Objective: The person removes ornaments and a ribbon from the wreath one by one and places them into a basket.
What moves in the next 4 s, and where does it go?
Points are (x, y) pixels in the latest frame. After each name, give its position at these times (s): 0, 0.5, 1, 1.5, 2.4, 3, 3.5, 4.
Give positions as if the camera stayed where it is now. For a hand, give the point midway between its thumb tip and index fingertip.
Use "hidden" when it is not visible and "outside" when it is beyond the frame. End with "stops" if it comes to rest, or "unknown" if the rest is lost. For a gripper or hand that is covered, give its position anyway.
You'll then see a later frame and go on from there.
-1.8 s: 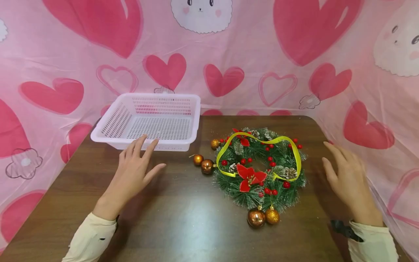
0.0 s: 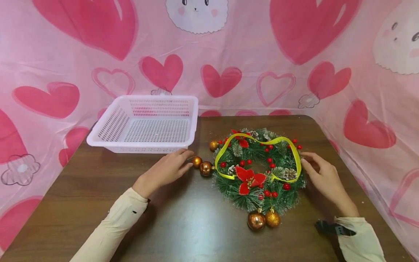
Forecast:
small smooth orange ball ornament: (196, 162) (198, 162) (203, 160) (211, 156) (213, 154) (212, 150) (207, 141) (191, 128)
left hand: (193, 160) (195, 161) (205, 162) (215, 156) (217, 155) (216, 151) (209, 142) (193, 130)

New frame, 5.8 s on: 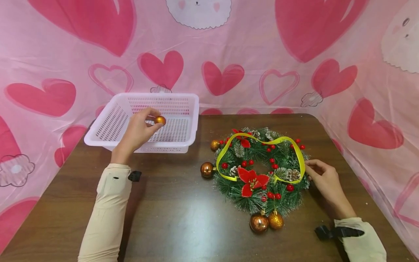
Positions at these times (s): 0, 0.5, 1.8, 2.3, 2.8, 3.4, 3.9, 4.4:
small smooth orange ball ornament: (160, 121) (172, 135) stops
left hand: (160, 121) (159, 122) (195, 133) (208, 154) (215, 165) (213, 168) (211, 171) (211, 171)

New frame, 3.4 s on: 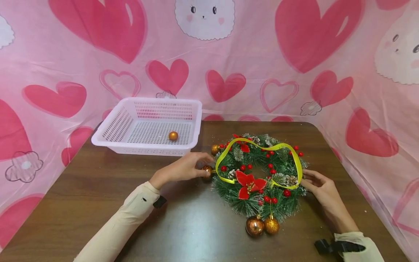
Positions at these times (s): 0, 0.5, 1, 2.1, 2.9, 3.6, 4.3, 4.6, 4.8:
large shiny copper ball ornament: (207, 172) (207, 171) (207, 171) (210, 166) (211, 162) (208, 161) (202, 165) (199, 167) (198, 165)
left hand: (212, 170) (210, 173) (210, 173) (212, 169) (213, 164) (210, 162) (206, 168) (202, 170) (202, 168)

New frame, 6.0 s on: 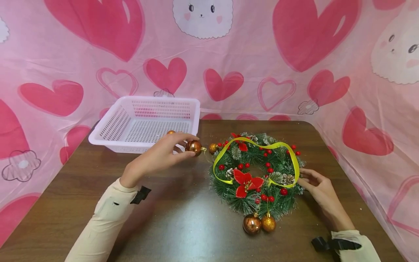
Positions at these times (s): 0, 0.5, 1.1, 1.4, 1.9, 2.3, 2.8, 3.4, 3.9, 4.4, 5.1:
large shiny copper ball ornament: (194, 148) (191, 141) (187, 133) (180, 127) (168, 123) (161, 124) (160, 127) (174, 137) stops
left hand: (197, 149) (193, 142) (187, 134) (180, 127) (167, 123) (160, 121) (160, 126) (159, 127) (162, 126) (180, 131) (213, 145)

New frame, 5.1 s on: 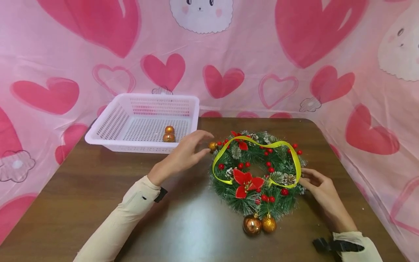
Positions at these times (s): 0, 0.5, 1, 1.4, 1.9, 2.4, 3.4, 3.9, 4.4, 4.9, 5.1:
left hand: (212, 144) (219, 143) (220, 139) (217, 142) (215, 150) (214, 148) (213, 148) (212, 146) (213, 145) (213, 143) (213, 140)

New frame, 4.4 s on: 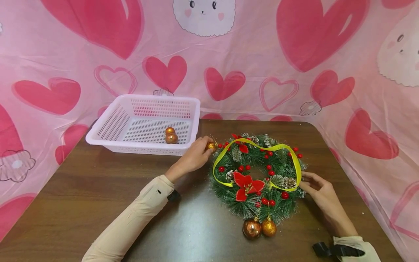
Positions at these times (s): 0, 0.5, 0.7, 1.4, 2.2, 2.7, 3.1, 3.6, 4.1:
small glittery gold ball ornament: (211, 146) (211, 145) (210, 142) (203, 129) (186, 118) (178, 114) (172, 119) (168, 125) (167, 128)
left hand: (213, 146) (214, 145) (213, 142) (205, 130) (188, 116) (179, 113) (173, 118) (167, 124) (166, 128)

